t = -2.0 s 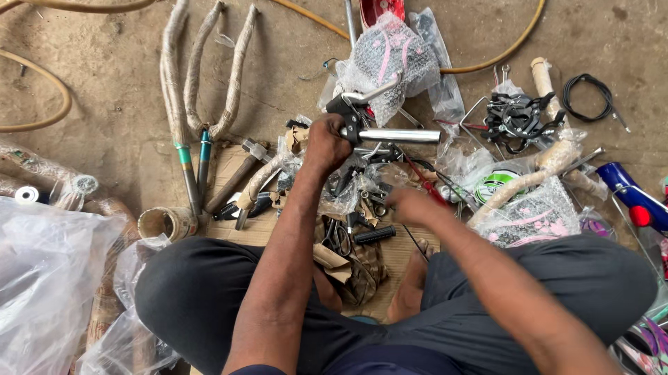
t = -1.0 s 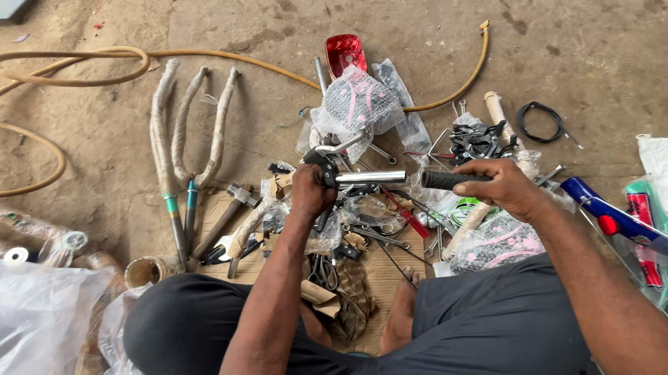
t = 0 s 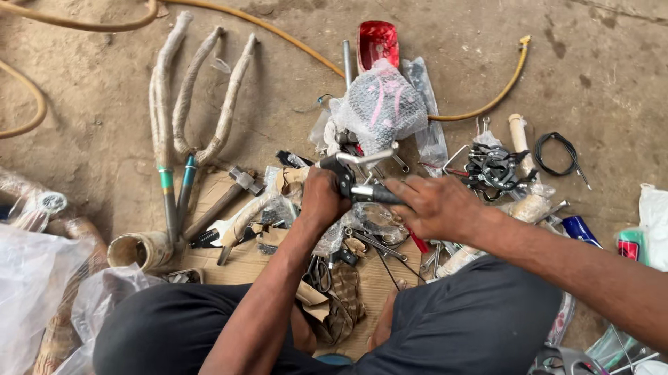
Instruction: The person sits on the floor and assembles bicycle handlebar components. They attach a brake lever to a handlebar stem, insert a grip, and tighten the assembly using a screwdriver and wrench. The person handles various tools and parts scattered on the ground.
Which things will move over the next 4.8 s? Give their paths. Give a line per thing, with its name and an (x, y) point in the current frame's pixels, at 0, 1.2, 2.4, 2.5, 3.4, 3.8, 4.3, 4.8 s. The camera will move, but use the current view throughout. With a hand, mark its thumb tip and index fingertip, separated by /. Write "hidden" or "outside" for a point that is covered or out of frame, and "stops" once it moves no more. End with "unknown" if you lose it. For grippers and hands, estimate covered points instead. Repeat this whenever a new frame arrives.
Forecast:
black rubber grip: (397, 196) (409, 204) (415, 154) (413, 156) (404, 162) (399, 156) (396, 159) (403, 160)
black and silver brake lever: (342, 161) (339, 152) (352, 133) (352, 133) (351, 133) (344, 131) (338, 138) (346, 140)
small steel wrench: hidden hidden (389, 227) (394, 221) (441, 165) (554, 181) (436, 172) (440, 174)
left hand: (346, 194)/(341, 192) (344, 185)/(334, 182) (356, 163)/(344, 169) (354, 162)/(344, 168) (351, 166)/(346, 163) (347, 162)/(341, 163) stops
right hand: (395, 212)/(391, 182) (360, 211)/(354, 207) (402, 240)/(396, 235) (460, 210)/(462, 200) (469, 174)/(460, 191) (500, 175)/(484, 192) (434, 194)/(428, 196) (456, 184)/(440, 197)

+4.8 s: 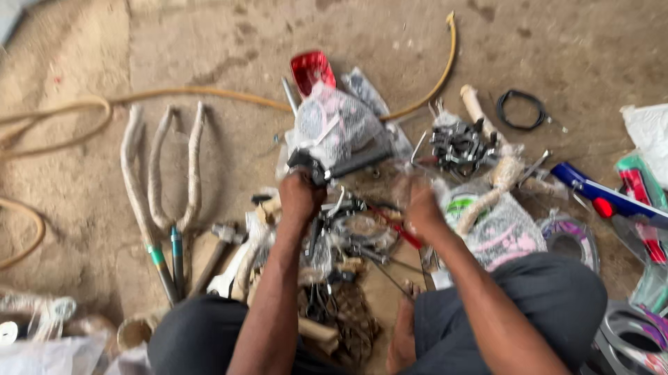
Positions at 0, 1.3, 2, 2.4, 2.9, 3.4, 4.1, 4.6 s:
chrome handlebar wrapped in paper: (266, 214) (262, 222) (264, 212) (275, 215) (279, 211) (286, 196) (257, 186) (251, 204)
black rubber grip: (361, 160) (344, 188) (344, 175) (359, 166) (364, 150) (341, 97) (181, 105) (204, 119)
black and silver brake lever: (308, 159) (297, 171) (307, 155) (321, 148) (329, 134) (310, 93) (176, 135) (183, 130)
small steel wrench: (401, 162) (379, 223) stops
left hand: (316, 176)/(310, 184) (310, 193)/(305, 194) (323, 196)/(303, 191) (348, 187)/(327, 183) (337, 185)/(316, 161) (316, 217)/(301, 222) (283, 175)/(284, 181) (285, 188)/(293, 209)
right hand: (422, 166)/(414, 183) (365, 175)/(368, 179) (358, 164)/(360, 166) (376, 154)/(374, 157) (384, 145)/(376, 136) (338, 86)/(344, 70) (316, 213)/(302, 182) (333, 220)/(316, 187)

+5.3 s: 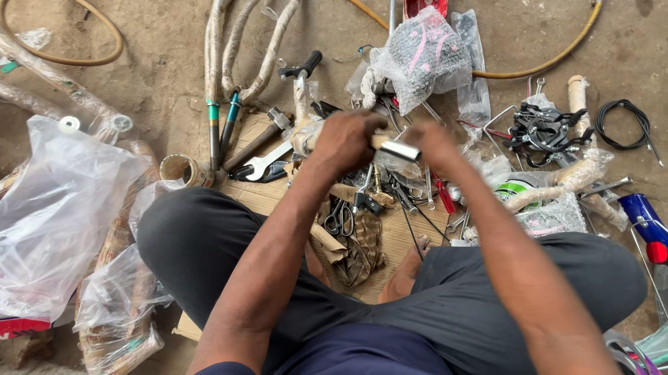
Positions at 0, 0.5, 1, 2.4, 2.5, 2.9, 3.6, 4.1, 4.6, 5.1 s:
black and silver brake lever: (365, 203) (371, 195) (431, 150) (376, 83) (388, 73) (397, 81) (391, 102) (402, 119) (403, 173) (378, 206)
red screwdriver: (443, 194) (443, 194) hidden (446, 175) (475, 167) (473, 179) (539, 165) (467, 152) (400, 184) (386, 201)
left hand: (375, 140)/(382, 135) (422, 180)/(398, 151) (416, 136)/(416, 133) (366, 87)/(368, 83) (375, 84)/(376, 85) (380, 83)/(382, 93) (375, 81)/(394, 97) (392, 105)/(397, 101) (365, 95)/(365, 93) (370, 95)/(368, 95)
right hand: (404, 137)/(400, 136) (366, 203)/(372, 195) (431, 154)/(420, 153) (450, 186)/(452, 171) (473, 178)/(480, 160) (486, 206)/(494, 181) (531, 198)/(524, 172) (436, 172)/(442, 160) (405, 184)/(408, 193) (377, 210)/(383, 214)

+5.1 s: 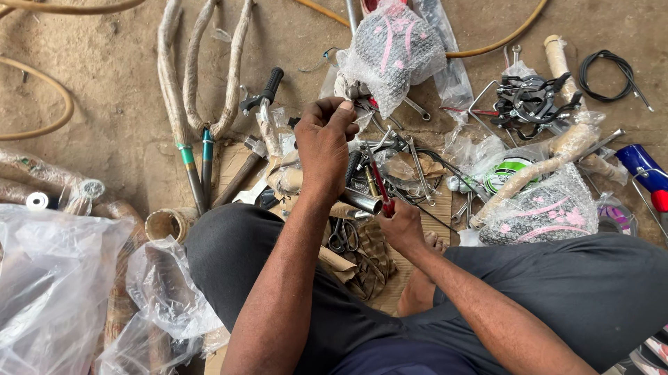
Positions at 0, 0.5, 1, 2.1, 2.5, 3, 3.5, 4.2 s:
black and silver brake lever: (378, 209) (361, 245) stops
black and silver brake lever: (395, 146) (395, 146) (388, 106) (350, 88) (355, 89) (349, 86) (369, 94) (368, 99)
red screwdriver: (384, 198) (387, 171) (412, 123) (434, 170) (434, 169) (427, 173) (438, 164) (434, 174)
left hand: (348, 105)/(345, 103) (351, 107)/(350, 109) (366, 108)/(364, 115) (323, 81)/(334, 100) (326, 85)/(331, 104) (321, 85)/(326, 106) (337, 88)/(337, 111) (335, 93)/(332, 114)
right hand: (377, 211)/(384, 213) (374, 175)/(388, 158) (388, 127)/(400, 131) (449, 200)/(450, 168) (444, 198)/(446, 166) (439, 201)/(441, 169) (458, 186)/(466, 146) (450, 198)/(441, 169)

